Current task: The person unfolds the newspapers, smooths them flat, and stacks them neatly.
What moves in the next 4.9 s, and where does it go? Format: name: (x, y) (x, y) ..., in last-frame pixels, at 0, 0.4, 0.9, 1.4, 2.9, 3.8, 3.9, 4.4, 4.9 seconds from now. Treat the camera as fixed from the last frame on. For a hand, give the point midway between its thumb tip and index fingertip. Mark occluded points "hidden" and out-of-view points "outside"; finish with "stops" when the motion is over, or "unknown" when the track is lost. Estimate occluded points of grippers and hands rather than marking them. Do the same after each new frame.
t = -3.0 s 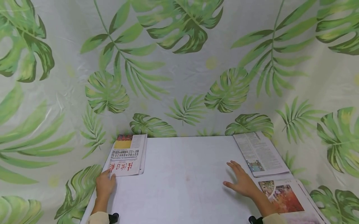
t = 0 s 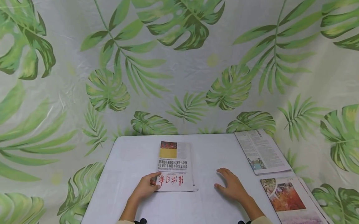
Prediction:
newspaper with red masthead: (175, 166) (181, 168) (189, 171) stops
left hand: (163, 179) (169, 181) (176, 185) (179, 184) (206, 183) (212, 187) stops
right hand: (218, 176) (216, 176) (214, 179) (214, 184) stops

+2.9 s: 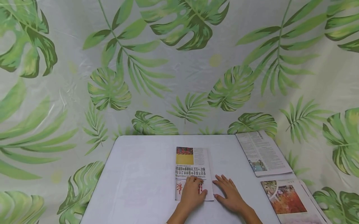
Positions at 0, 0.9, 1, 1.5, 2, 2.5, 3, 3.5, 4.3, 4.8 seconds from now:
left hand: (207, 184) (212, 188) (213, 188) (212, 189) (211, 188) (209, 188) (207, 184) (202, 182) (192, 178) (181, 175)

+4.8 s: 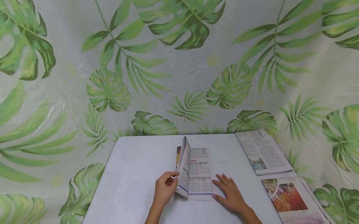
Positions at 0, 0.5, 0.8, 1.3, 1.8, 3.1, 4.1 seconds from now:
newspaper with red masthead: (192, 173) (190, 173) (186, 174) (182, 174) (182, 174) (183, 177) (183, 177)
left hand: (181, 175) (173, 176) (165, 176) (156, 179) (150, 183) (149, 189) (152, 194)
right hand: (214, 187) (214, 187) (215, 187) (218, 188) (221, 188) unknown

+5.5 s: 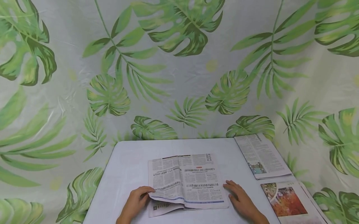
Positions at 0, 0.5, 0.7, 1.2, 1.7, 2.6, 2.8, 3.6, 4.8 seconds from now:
newspaper with red masthead: (184, 181) (185, 182) (185, 182) (187, 186) stops
left hand: (155, 191) (152, 189) (153, 189) (156, 191) (154, 190) (152, 182) (151, 180) (148, 173) (152, 168)
right hand: (228, 189) (226, 184) (223, 185) (222, 183) (226, 184) (229, 182) (229, 180) (232, 175) (227, 175)

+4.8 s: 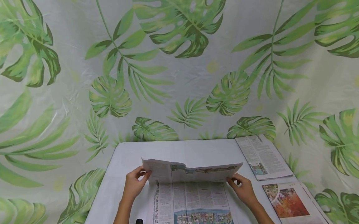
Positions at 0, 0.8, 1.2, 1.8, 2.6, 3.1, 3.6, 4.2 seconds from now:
newspaper with red masthead: (190, 187) (189, 185) (189, 185) (189, 183) (188, 178) stops
left hand: (154, 169) (154, 173) (154, 175) (154, 176) (155, 176) (155, 175) (157, 176) (157, 179)

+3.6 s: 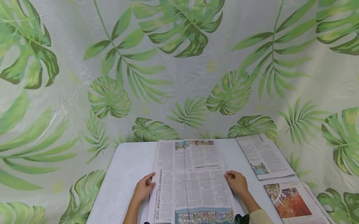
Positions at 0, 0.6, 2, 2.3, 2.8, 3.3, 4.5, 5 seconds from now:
left hand: (158, 177) (158, 180) (164, 183) (175, 185) (194, 186) (202, 188) (225, 187) (225, 188)
right hand: (227, 173) (229, 177) (228, 203) (231, 198) (230, 191) (228, 190) (225, 191) (225, 193)

